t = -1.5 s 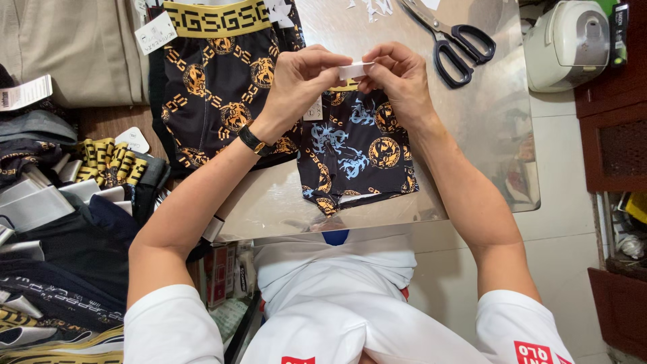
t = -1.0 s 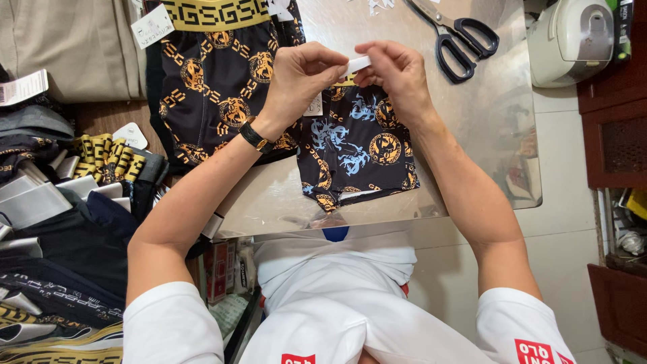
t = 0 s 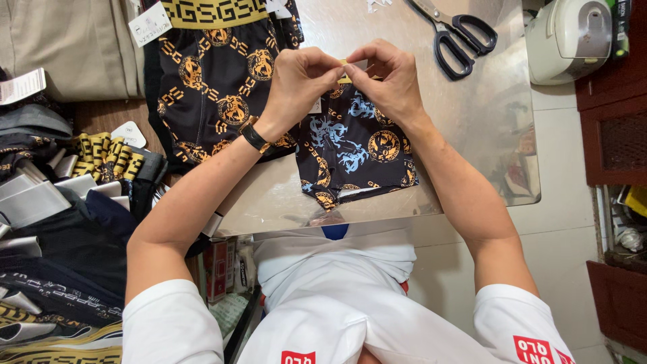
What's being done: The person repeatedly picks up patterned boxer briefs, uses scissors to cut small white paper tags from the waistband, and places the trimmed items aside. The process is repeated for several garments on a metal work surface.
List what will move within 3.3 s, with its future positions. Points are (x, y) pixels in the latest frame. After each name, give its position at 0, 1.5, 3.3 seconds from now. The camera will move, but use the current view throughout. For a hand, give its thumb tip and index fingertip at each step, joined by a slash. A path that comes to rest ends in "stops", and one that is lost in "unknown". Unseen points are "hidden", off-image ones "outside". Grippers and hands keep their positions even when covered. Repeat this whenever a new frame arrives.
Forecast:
scissors with dark blue handles: (443, 27) (443, 27) (248, 67)
small white paper piece: (344, 64) (314, 48) (213, 16)
left hand: (342, 67)/(343, 66) (310, 55)/(320, 57) (187, 7)/(200, 7)
right hand: (347, 67)/(349, 60) (320, 77)/(322, 59) (225, 100)/(228, 69)

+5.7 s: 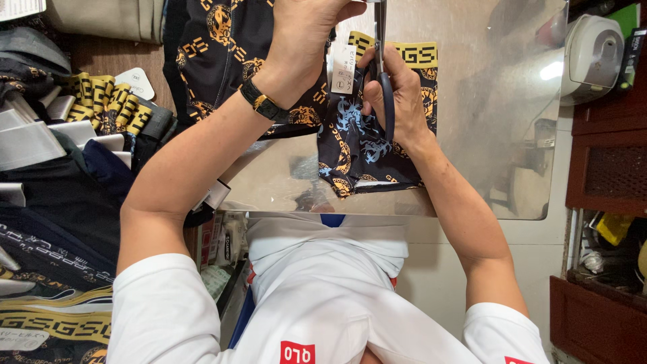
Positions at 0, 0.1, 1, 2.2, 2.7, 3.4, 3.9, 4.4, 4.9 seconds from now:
scissors with dark blue handles: (381, 59) (380, 62) (397, 49) (385, 52) (390, 53) (427, 40) outside outside outside
small white paper piece: hidden hidden (378, 4) (378, 1) (370, 3) (364, 19) hidden hidden (384, 14)
right hand: (366, 85)/(361, 64) (366, 87)/(360, 66) (398, 69)/(375, 55) (373, 76)/(363, 58) (383, 78)/(369, 65) (409, 57)/(407, 51) outside outside outside

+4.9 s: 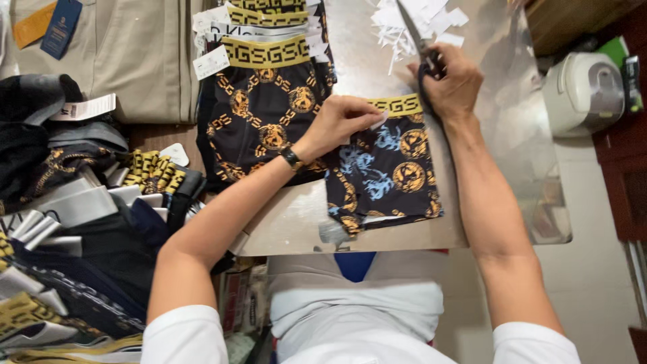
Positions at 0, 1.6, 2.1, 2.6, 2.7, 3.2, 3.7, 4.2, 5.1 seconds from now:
scissors with dark blue handles: (425, 55) hidden hidden hidden (437, 34) (446, 52) (436, 69) (438, 76) (453, 65)
small white paper piece: (380, 119) hidden hidden (395, 88) (396, 77) (399, 20) (416, 30) (411, 38) (408, 40)
left hand: (390, 118)/(390, 113) (403, 135)/(401, 124) (401, 147)/(402, 131) (404, 84)/(407, 77) (406, 50)/(407, 44) (393, 25)/(400, 22) (412, 27)/(415, 31) (409, 33)/(410, 39) (408, 31)/(413, 33)

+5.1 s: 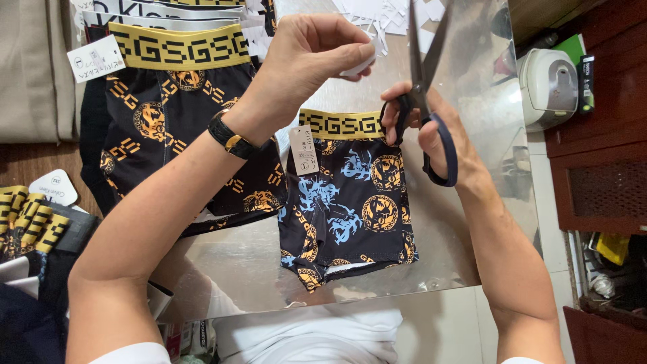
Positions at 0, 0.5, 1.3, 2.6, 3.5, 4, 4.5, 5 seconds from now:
scissors with dark blue handles: (420, 97) (412, 97) (401, 100) (386, 107) (385, 105) (395, 111) stops
small white paper piece: (366, 58) (366, 36) (355, 35) (351, 25) (350, 25) (343, 27) (347, 41) (348, 41)
left hand: (366, 47)/(372, 49) (359, 42)/(360, 43) (359, 44)/(349, 33) (339, 12)/(350, 10) (337, 16)/(347, 18) (337, 10)/(343, 19) (344, 25)/(347, 34) (344, 27)/(347, 34)
right hand: (426, 134)/(386, 101) (422, 123)/(381, 103) (410, 122)/(373, 109) (375, 140)/(373, 121) (374, 138)/(377, 125) (404, 146)/(379, 130) (405, 150)/(383, 136) (405, 147)/(387, 139)

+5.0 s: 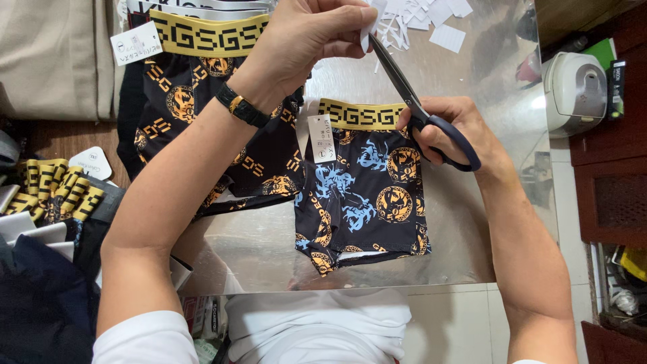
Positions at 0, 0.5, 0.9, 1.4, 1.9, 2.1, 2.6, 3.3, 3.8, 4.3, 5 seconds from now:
scissors with dark blue handles: (414, 104) (415, 96) (416, 93) (414, 94) (416, 97) (418, 97) (419, 100) (430, 88) (429, 79) (430, 78) (437, 75)
small white paper piece: (369, 27) (371, 14) (379, 17) (381, 24) (371, 18) (371, 18) (372, 32) (365, 24) (367, 30) (371, 31) (367, 21)
left hand: (365, 13)/(368, 21) (362, 5)/(365, 14) (366, 6)/(379, 10) (371, 12)/(381, 15) (364, 0)/(374, 13) (363, 6)/(372, 21) (368, 17)/(374, 28) (361, 6)/(366, 16) (363, 12)/(367, 24) (365, 14)/(372, 24) (361, 4)/(363, 20)
right hand: (423, 134)/(404, 129) (429, 128)/(400, 119) (411, 125)/(400, 114) (401, 127)/(402, 113) (424, 131)/(402, 115) (433, 132)/(403, 117) (428, 131)/(406, 121) (423, 125)/(413, 106) (395, 111)/(438, 79) (400, 113)/(442, 80) (400, 113)/(446, 73)

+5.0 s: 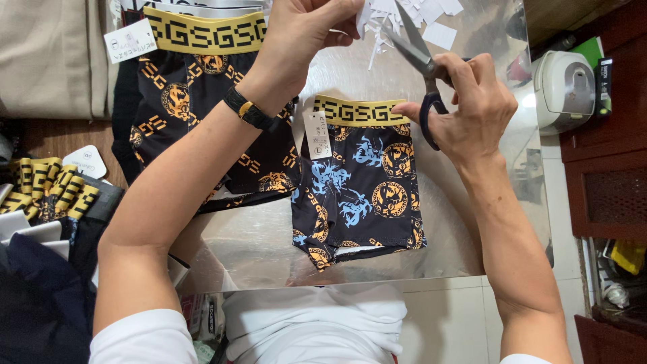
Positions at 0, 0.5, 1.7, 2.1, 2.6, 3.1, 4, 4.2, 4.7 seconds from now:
scissors with dark blue handles: (432, 72) (421, 75) (412, 90) (407, 90) (409, 90) (408, 90) (414, 97) (428, 93) (486, 69)
small white paper piece: (362, 18) (360, 15) (388, 40) (393, 49) (395, 52) (386, 54) (375, 63) stops
left hand: (356, 2)/(358, 17) (355, 2)/(356, 22) (378, 26)/(387, 28) (384, 37)/(392, 36) (388, 37)/(395, 38) (383, 38)/(391, 37) (377, 48)/(381, 49) (375, 47)/(381, 45) (382, 57)/(385, 37)
right hand: (396, 110)/(440, 69) (395, 105)/(436, 70) (412, 117)/(385, 96) (404, 122)/(384, 102) (398, 125)/(386, 103) (401, 125)/(390, 111) (405, 133)/(403, 114) (417, 113)/(421, 96) (479, 94)/(497, 72)

